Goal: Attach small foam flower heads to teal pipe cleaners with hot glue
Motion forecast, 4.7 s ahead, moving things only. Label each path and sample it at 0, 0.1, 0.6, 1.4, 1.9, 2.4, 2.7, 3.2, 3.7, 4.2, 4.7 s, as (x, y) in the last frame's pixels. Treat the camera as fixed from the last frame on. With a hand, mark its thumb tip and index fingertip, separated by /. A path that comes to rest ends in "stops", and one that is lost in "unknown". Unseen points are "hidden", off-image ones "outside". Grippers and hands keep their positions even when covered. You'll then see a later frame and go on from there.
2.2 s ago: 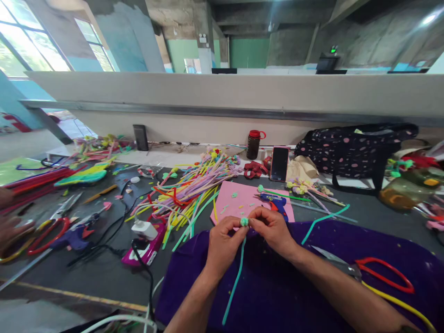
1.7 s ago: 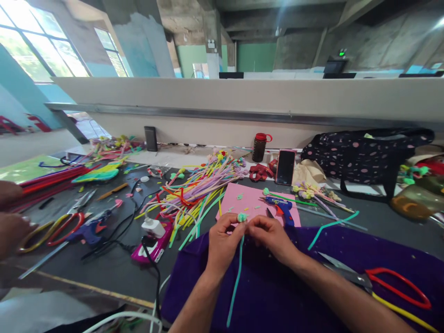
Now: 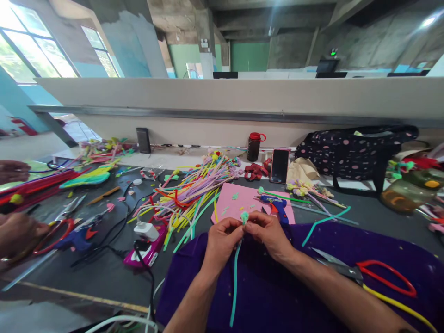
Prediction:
left hand: (245, 228)/(241, 232) (245, 228)/(242, 232) (245, 229)/(246, 234) (245, 230)/(244, 234) (241, 223)/(242, 231) (240, 225)/(242, 231) (240, 228)/(242, 235) (240, 226)/(241, 234) (246, 236)/(241, 239) (251, 240)/(249, 241) (253, 239)/(251, 244)
right hand: (246, 227)/(244, 224) (246, 227)/(244, 226) (246, 227)/(245, 226) (247, 225)/(247, 228) (248, 225)/(243, 222) (253, 217)/(251, 220) (255, 217)/(255, 222) (254, 215)/(254, 220) (254, 219)/(254, 218) (254, 240)/(247, 226) (253, 236)/(250, 232)

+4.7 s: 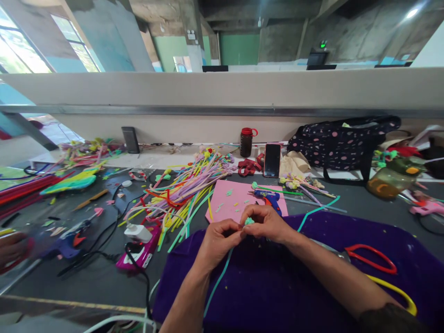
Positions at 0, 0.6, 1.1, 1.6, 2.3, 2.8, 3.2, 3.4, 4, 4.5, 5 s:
teal pipe cleaner with green flower head: (225, 267) (221, 269) (230, 256) (230, 257) (249, 269) (252, 273) (257, 280) (265, 304) (246, 298) (241, 275) (251, 275)
left hand: (246, 234)/(244, 239) (231, 222)/(230, 226) (231, 216)/(230, 220) (234, 217)/(232, 221) (255, 230)/(251, 226) (257, 232)/(253, 233) (265, 234)/(260, 237) (263, 246)/(260, 248) (250, 245)/(252, 251) (240, 242)/(243, 246) (242, 232)/(245, 236)
right hand: (245, 231)/(243, 227) (265, 192)/(261, 191) (251, 231)/(249, 235) (283, 218)/(284, 223) (279, 220)/(278, 223) (268, 233)/(265, 235) (263, 241)/(265, 250) (260, 255)/(262, 265) (232, 208)/(229, 209) (220, 209)/(220, 211) (247, 225)/(248, 224)

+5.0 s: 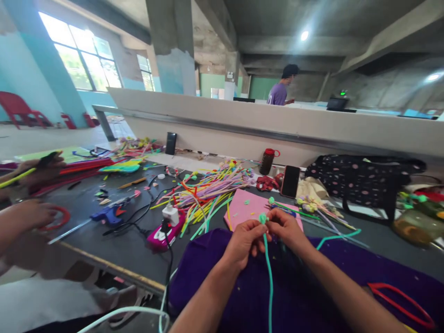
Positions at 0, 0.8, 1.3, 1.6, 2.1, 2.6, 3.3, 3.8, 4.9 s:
teal pipe cleaner with green flower head: (269, 268) (279, 268) (290, 277) (289, 276) (284, 277) (285, 278) (284, 277) (281, 278) (272, 273)
left hand: (265, 225)/(266, 231) (280, 220)/(280, 225) (286, 226)/(284, 233) (287, 228)/(285, 234) (289, 231)/(283, 235) (292, 234)/(286, 238) (291, 232)/(284, 237) (290, 234)/(283, 238) (280, 226)/(275, 234)
right hand: (269, 223)/(269, 223) (293, 212)/(291, 212) (296, 222)/(293, 225) (291, 223)/(286, 224) (291, 227)/(288, 230) (293, 229)/(289, 231) (295, 227)/(292, 232) (293, 231)/(288, 234) (294, 248)/(298, 250)

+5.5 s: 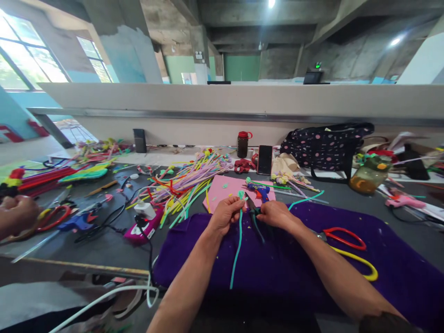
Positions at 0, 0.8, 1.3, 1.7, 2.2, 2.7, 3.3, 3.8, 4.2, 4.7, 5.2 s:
teal pipe cleaner with green flower head: (240, 240) (241, 239) (242, 244) (244, 248) (246, 248) (246, 250) (241, 241) stops
left hand: (244, 201)/(243, 209) (244, 200)/(242, 207) (250, 206)/(246, 210) (257, 212)/(253, 215) (256, 212)/(253, 216) (258, 217)/(256, 219) (245, 201)/(244, 208) stops
right hand: (259, 217)/(265, 217) (252, 219)/(257, 221) (259, 209)/(260, 213) (259, 213)/(260, 213) (261, 209)/(260, 212) (261, 215)/(261, 217) (274, 192)/(274, 198) (262, 196)/(268, 200) (265, 202)/(270, 204) (259, 197)/(257, 197) (263, 203)/(270, 202)

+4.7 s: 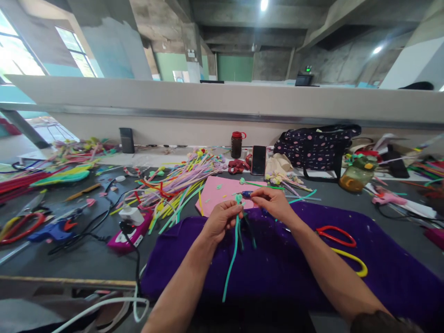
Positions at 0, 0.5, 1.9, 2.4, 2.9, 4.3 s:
teal pipe cleaner with green flower head: (236, 247) (236, 247) (231, 244) (227, 242) (232, 240) (233, 242)
left hand: (242, 206)/(241, 213) (241, 205)/(240, 212) (231, 201)/(231, 210) (233, 203)/(233, 210) (232, 202)/(231, 209) (228, 202)/(226, 209)
right hand: (255, 199)/(252, 198) (258, 204)/(265, 203) (273, 277)/(264, 274) unknown

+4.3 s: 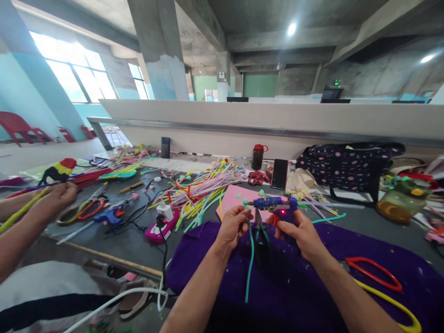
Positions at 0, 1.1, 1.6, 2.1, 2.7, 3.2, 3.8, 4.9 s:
blue hot glue gun: (277, 204) (280, 213) (278, 215) (279, 214) (279, 214) (280, 214) (279, 213) (285, 211)
left hand: (249, 210)/(247, 217) (252, 211)/(251, 218) (250, 211)/(249, 217) (251, 211)/(251, 218) (250, 211)/(251, 218) (251, 211)/(250, 218) (251, 212)/(250, 218) (261, 221)/(259, 227)
right hand: (279, 222)/(277, 216) (278, 230)/(276, 223) (277, 231)/(274, 222) (278, 230)/(277, 224) (277, 230)/(275, 222) (278, 229)/(277, 223) (278, 229)/(276, 222) (271, 221)/(267, 218)

